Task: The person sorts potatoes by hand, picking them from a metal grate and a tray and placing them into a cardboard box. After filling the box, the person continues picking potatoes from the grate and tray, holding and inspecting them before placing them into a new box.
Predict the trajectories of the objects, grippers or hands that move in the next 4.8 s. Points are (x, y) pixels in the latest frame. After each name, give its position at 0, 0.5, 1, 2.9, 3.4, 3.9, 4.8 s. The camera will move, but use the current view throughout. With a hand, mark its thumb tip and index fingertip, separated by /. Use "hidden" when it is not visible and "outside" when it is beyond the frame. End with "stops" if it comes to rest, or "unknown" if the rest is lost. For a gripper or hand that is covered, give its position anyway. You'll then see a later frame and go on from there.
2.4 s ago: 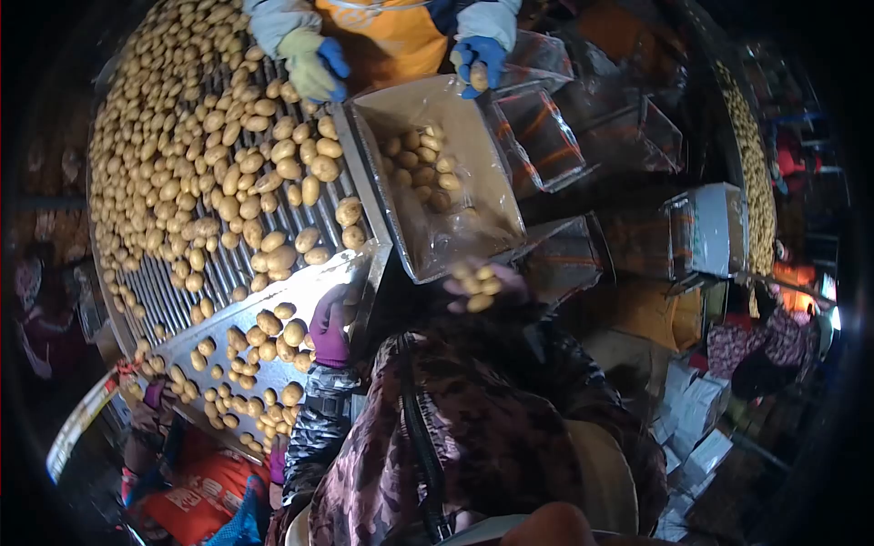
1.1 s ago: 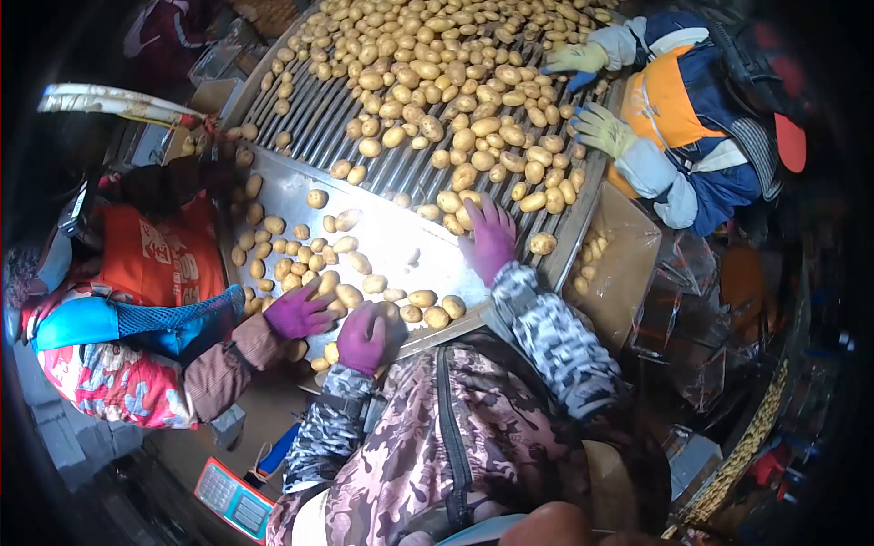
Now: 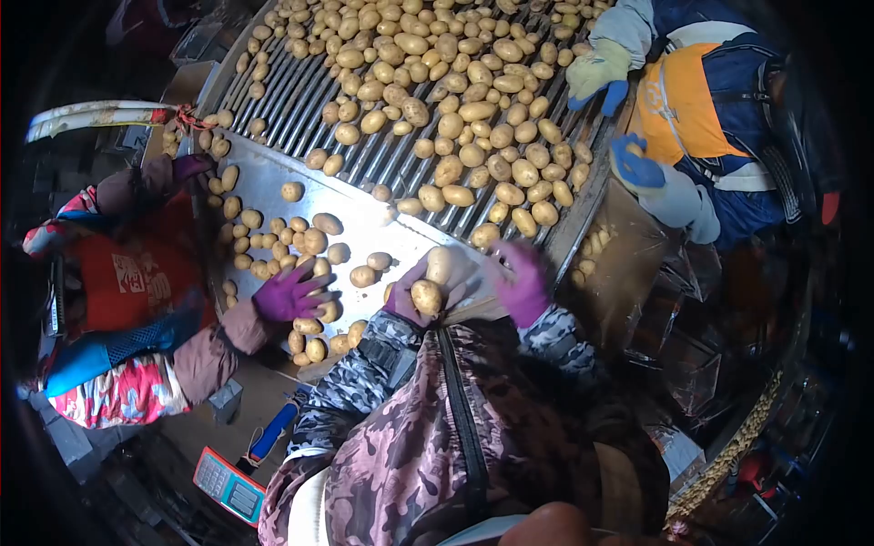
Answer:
pair of yellow potatoes: (432, 283) (438, 290) (425, 268) (561, 332) hidden hidden hidden
round yellow potato: hidden hidden hidden hidden (568, 342) (682, 386) hidden
left hand: (440, 280)/(446, 257) (446, 287)/(453, 268) (421, 255)/(441, 237) (569, 330)/(571, 314) (579, 307)/(589, 314) (554, 318)/(554, 341) (491, 320)/(489, 321)
right hand: (487, 266)/(492, 245) (534, 222)/(545, 198) (519, 187)/(519, 161) (570, 357)/(589, 338) (559, 359)/(602, 334) (665, 384)/(697, 383) (703, 298)/(722, 297)

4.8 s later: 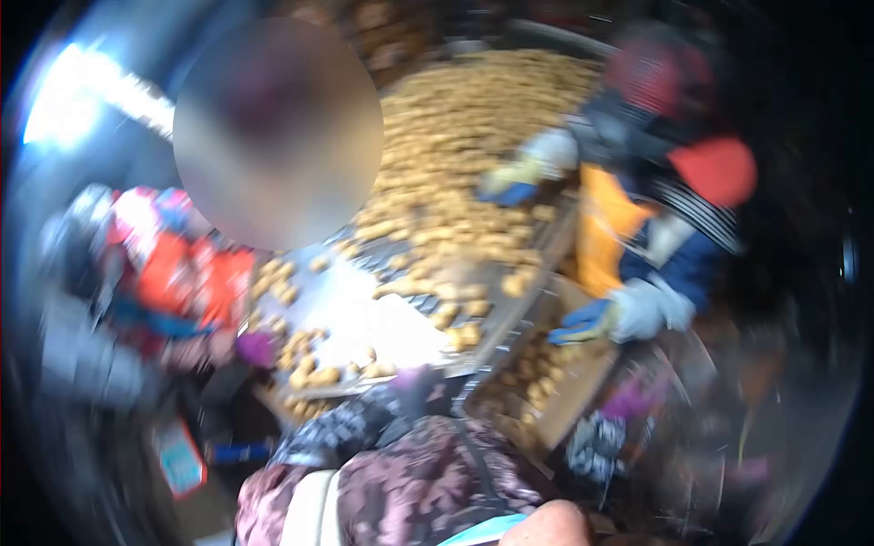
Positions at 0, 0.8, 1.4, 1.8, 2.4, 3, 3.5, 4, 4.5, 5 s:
handful of yellow potatoes: hidden hidden hidden hidden hidden (395, 310) (393, 324) (386, 304) (374, 321) (375, 324)
left hand: (428, 369)/(428, 372) (351, 341)/(351, 330) (407, 326)/(411, 309) (420, 282)/(423, 261) (382, 298)/(365, 274) (391, 288)/(407, 301) (386, 306)/(404, 316) (381, 296)/(396, 296) (372, 306)/(388, 312) (373, 306)/(389, 312)
right hand: (643, 369)/(668, 365) (466, 329)/(472, 318) (471, 327)/(479, 312) (430, 293)/(442, 272) (409, 260)/(414, 245) (526, 255)/(540, 234) (463, 255)/(468, 239) (460, 280)/(475, 263) (420, 301)/(424, 295) (418, 302)/(415, 288)

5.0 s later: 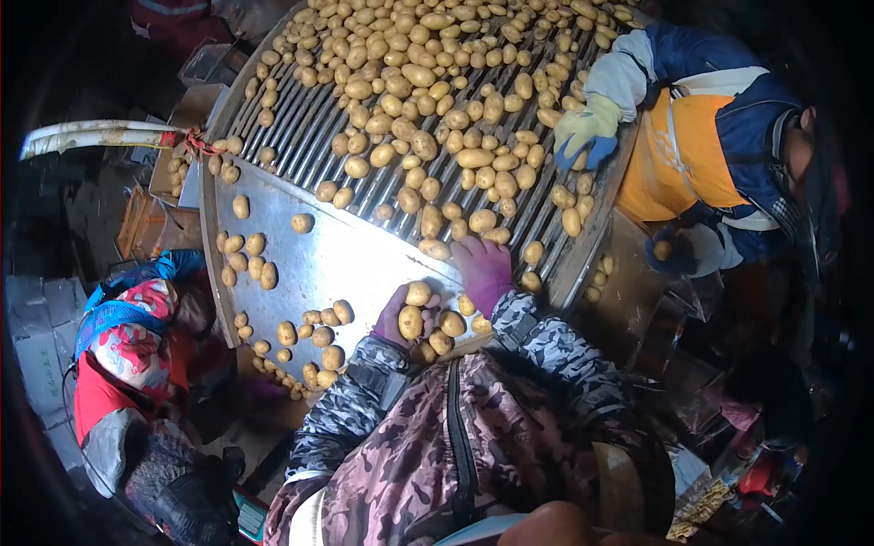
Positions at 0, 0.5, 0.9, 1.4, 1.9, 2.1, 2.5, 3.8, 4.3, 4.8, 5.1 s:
handful of yellow potatoes: (414, 310) (421, 311) (422, 312) (434, 302) (430, 318) (430, 319) (426, 318) (432, 317) (423, 314) (432, 318) (425, 326)
round brownish potato: hidden hidden (506, 246) (553, 243) hidden hidden hidden hidden hidden hidden hidden
oval yellow potato: hidden hidden hidden (515, 294) (515, 294) (513, 296) (526, 253) hidden hidden hidden hidden
oblong yellow potato: hidden hidden hidden hidden hidden hidden hidden (467, 157) (480, 179) (473, 266) hidden
left hand: (403, 285)/(427, 288) (413, 285)/(437, 290) (429, 297)/(446, 292) (432, 282)/(453, 281) (409, 300)/(439, 293) (414, 302)/(439, 296) (411, 303)/(434, 296) (414, 292)/(449, 291) (406, 295)/(433, 290) (408, 299)/(443, 291) (403, 306)/(434, 308)
right hand: (463, 267)/(456, 248) (468, 275)/(463, 252) (497, 261)/(504, 228) (561, 252)/(542, 242) (530, 286)/(536, 265) (523, 292)/(523, 273) (539, 267)/(525, 234) (462, 172)/(468, 150) (478, 194)/(480, 160) (474, 286)/(469, 260) (465, 266)/(466, 245)

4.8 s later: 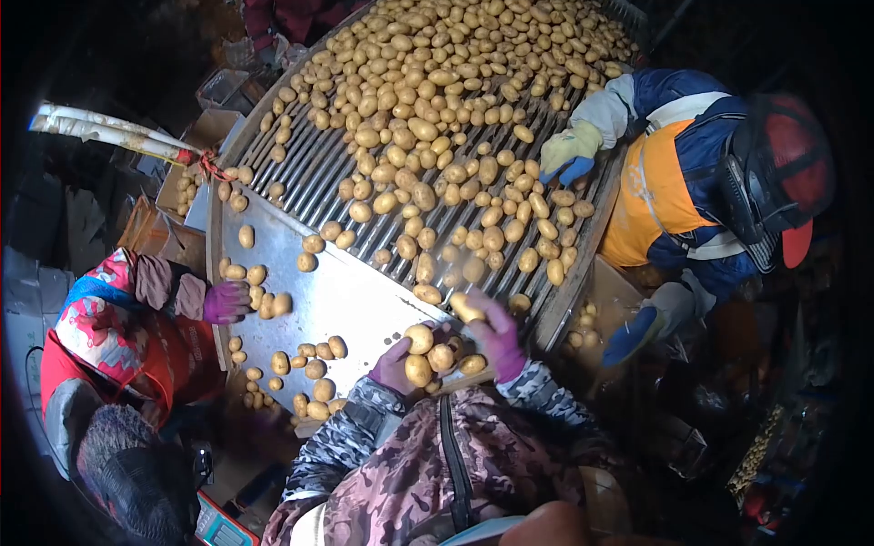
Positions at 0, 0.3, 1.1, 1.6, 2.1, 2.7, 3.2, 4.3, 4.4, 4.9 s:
handful of yellow potatoes: (426, 355) (419, 362) (426, 342) (439, 339) (420, 344) (409, 343) (411, 357) (422, 358) (422, 354) (404, 359)
plump tan potato: hidden hidden (516, 275) (474, 305) hidden hidden hidden hidden hidden hidden
oval blemished potato: hidden hidden hidden hidden hidden (494, 265) (484, 313) (460, 340) (458, 338) hidden
left hand: (404, 334)/(437, 330) (399, 342)/(428, 345) (407, 316)/(441, 321) (423, 320)/(447, 317) (412, 334)/(426, 325) (401, 321)/(426, 323) (405, 340)/(423, 333) (399, 337)/(426, 327) (402, 336)/(428, 327) (379, 342)/(403, 327)
right hand: (467, 326)/(463, 301) (459, 308)/(460, 289) (535, 267)/(521, 254) (488, 304)/(477, 285) (457, 292)/(458, 271) (494, 274)/(495, 251) (499, 313)/(489, 295) (456, 340)/(453, 316) (455, 336)/(451, 315) (439, 333)/(432, 316)

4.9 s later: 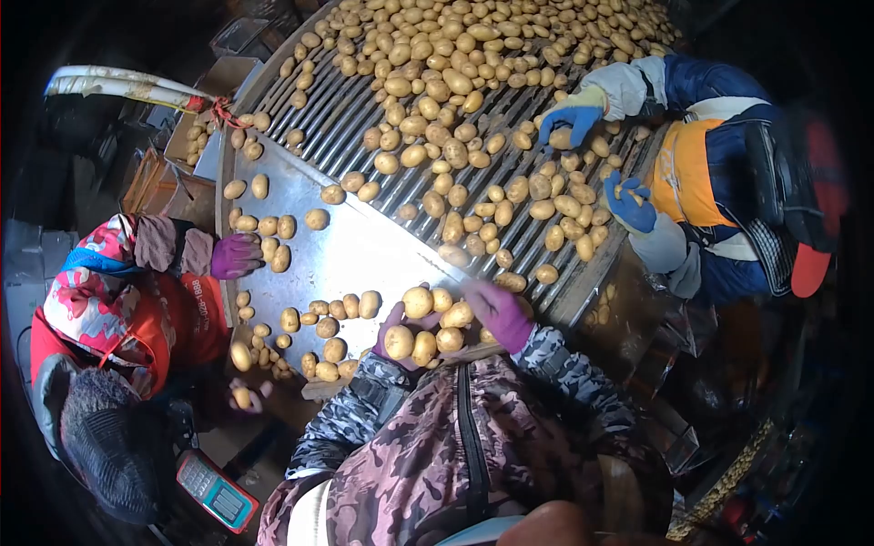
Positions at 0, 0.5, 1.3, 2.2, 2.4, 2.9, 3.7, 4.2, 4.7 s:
handful of yellow potatoes: (426, 325) (418, 328) (421, 305) (420, 294) (423, 298) (423, 310) (622, 349) hidden hidden
large long yellow potato: hidden hidden hidden (499, 153) (513, 162) (506, 251) (601, 429) (609, 390) (641, 384)
left hand: (400, 304)/(427, 289) (384, 307)/(416, 292) (387, 293)/(410, 282) (403, 286)/(422, 275) (411, 285)/(430, 275) (385, 282)/(428, 273) (602, 345)/(605, 370) (581, 364)/(572, 383) (630, 357)/(626, 370)
right hand: (468, 299)/(461, 280) (464, 266)/(455, 247) (498, 186)/(501, 170) (493, 157)/(490, 135) (514, 156)/(515, 140) (517, 256)/(507, 231) (612, 435)/(602, 419) (628, 395)/(608, 385) (635, 396)/(650, 377)

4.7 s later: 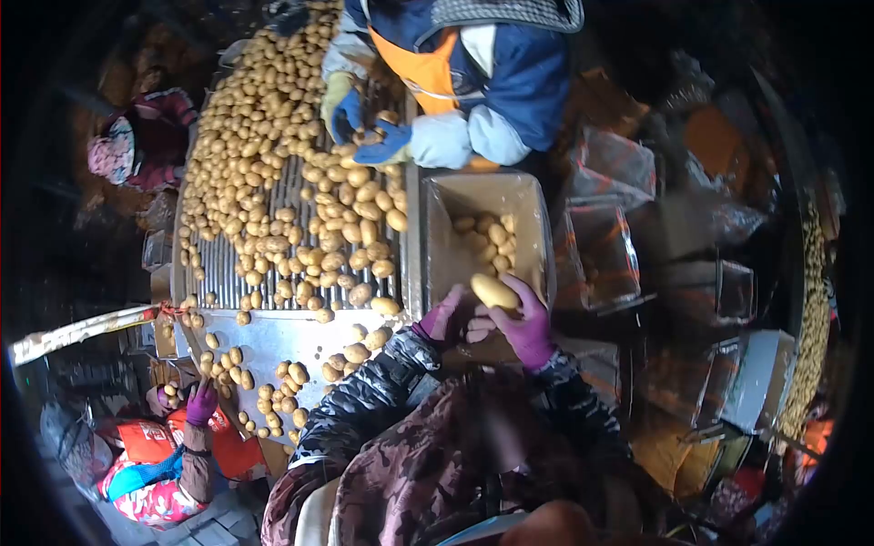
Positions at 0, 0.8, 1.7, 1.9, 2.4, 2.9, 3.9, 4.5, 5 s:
large long yellow potato: (494, 292) (387, 314) (328, 311) (325, 310) (321, 300) (376, 297) hidden hidden hidden
left hand: (454, 279)/(488, 289) (364, 295)/(394, 298) (306, 298)/(335, 294) (303, 297)/(333, 294) (300, 295)/(319, 281) (364, 294)/(392, 304) (421, 334)/(421, 326) (303, 367)/(283, 360) (303, 335)/(297, 323)
right hand: (497, 308)/(504, 278) (406, 264)/(403, 245) (337, 216)/(334, 197) (339, 197)/(333, 175) (339, 256)/(334, 239) (370, 319)/(376, 284) (534, 253)/(536, 235) (419, 258)/(417, 242) (363, 310)/(364, 281)

